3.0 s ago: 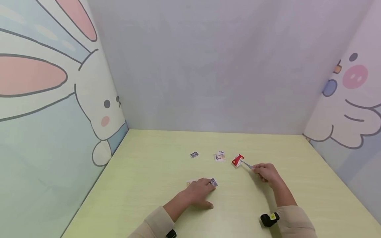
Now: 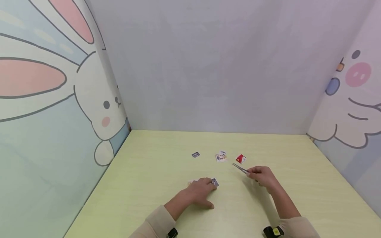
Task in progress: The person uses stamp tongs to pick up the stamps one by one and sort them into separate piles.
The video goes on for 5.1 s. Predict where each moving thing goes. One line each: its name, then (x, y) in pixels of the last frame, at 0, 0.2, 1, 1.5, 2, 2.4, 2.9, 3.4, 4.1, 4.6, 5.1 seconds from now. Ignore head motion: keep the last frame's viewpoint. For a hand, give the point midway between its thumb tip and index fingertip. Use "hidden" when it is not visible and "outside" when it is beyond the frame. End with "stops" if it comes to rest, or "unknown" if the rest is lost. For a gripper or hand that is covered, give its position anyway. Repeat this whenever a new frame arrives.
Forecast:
metal stamp tongs: (241, 169) (241, 169) (241, 172) (236, 177) (232, 182) stops
right hand: (249, 176) (249, 176) (248, 179) (245, 182) (241, 187) (238, 188) (236, 188) (235, 188) (234, 188) (237, 187) (238, 187)

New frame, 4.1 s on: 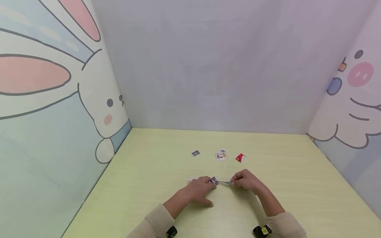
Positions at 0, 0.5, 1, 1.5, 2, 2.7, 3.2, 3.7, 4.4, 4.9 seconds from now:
metal stamp tongs: (226, 182) (228, 182) (229, 181) (229, 182) (226, 178) (221, 174) (217, 171) (214, 166) (210, 160) (206, 158)
dark blue stamp: (215, 180) (215, 179) (216, 178) (216, 178) (214, 173) (210, 169) (206, 166) (203, 162) (201, 155) (198, 154)
left hand: (215, 199) (212, 198) (211, 198) (205, 201) (200, 201) (195, 197) stops
right hand: (233, 186) (236, 186) (237, 186) (237, 187) (233, 183) (228, 179) (224, 176) (220, 171) (216, 165) (212, 163)

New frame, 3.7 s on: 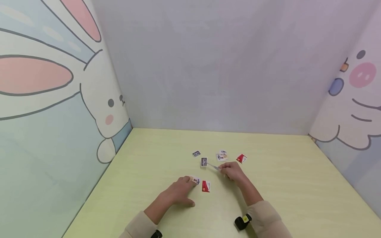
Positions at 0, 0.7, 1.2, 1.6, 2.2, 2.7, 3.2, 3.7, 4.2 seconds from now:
metal stamp tongs: (214, 167) (210, 160) (207, 158) (208, 157) (209, 158) (210, 162) (211, 166) (212, 173) (211, 176)
dark blue stamp: (204, 162) (201, 155) (198, 154) stops
right hand: (221, 171) (216, 165) (213, 163) (214, 163) (215, 164) (217, 169) (219, 173) (219, 179) (219, 182)

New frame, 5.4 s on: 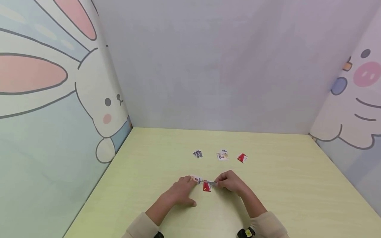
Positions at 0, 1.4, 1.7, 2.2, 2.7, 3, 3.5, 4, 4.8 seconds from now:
metal stamp tongs: (208, 182) (212, 180) (216, 180) (220, 180) (225, 179) (226, 179) (229, 179) (232, 175) (235, 166)
cream illustrated stamp: (196, 179) (198, 179) (202, 179) (206, 178) (211, 177) (212, 177) (215, 176) (218, 171) (222, 162)
left hand: (197, 197) (196, 200) (199, 201) (204, 203) (207, 206) stops
right hand: (217, 187) (220, 184) (225, 185) (229, 185) (233, 186) (235, 186) (239, 186) (242, 182) (242, 172)

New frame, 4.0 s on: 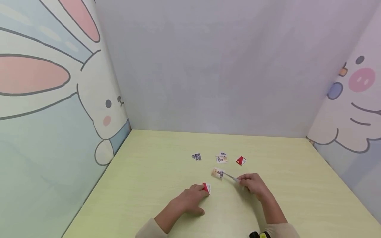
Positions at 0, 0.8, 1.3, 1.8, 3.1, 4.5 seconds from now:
metal stamp tongs: (231, 177) (234, 168) (233, 166) (233, 165) (230, 174) (222, 185)
cream illustrated stamp: (217, 173) (220, 164) (220, 160) stops
right hand: (240, 184) (241, 175) (239, 171) (240, 171) (238, 180) (231, 190)

